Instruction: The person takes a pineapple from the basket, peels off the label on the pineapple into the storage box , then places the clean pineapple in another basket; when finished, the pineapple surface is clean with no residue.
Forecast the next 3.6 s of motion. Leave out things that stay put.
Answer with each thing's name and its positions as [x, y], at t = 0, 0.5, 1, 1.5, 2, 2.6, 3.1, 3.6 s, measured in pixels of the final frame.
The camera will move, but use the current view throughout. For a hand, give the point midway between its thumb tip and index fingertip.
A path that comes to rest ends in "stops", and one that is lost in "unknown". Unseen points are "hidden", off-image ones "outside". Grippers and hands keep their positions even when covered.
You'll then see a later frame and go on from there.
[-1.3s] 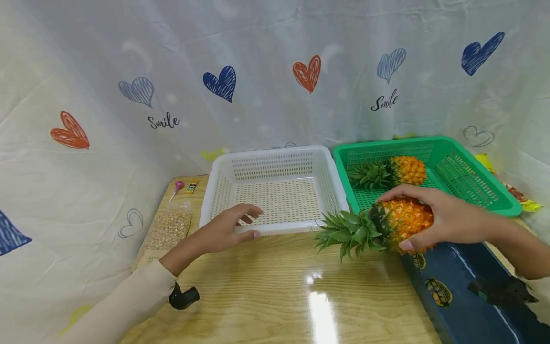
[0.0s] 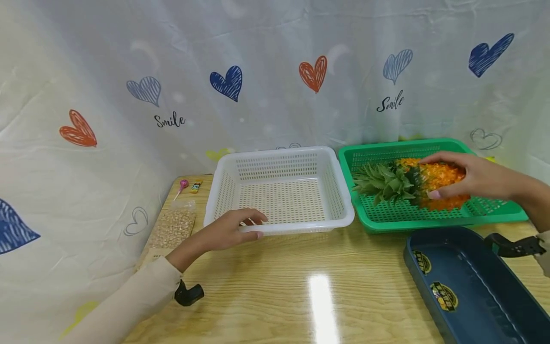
orange pineapple with green crown: [427, 185] [430, 182] [429, 184] [425, 191] [423, 197] [422, 199] [421, 200] hidden
right hand: [423, 177] [428, 172] [425, 175] [419, 182] [415, 186] [415, 189] [415, 191] unknown

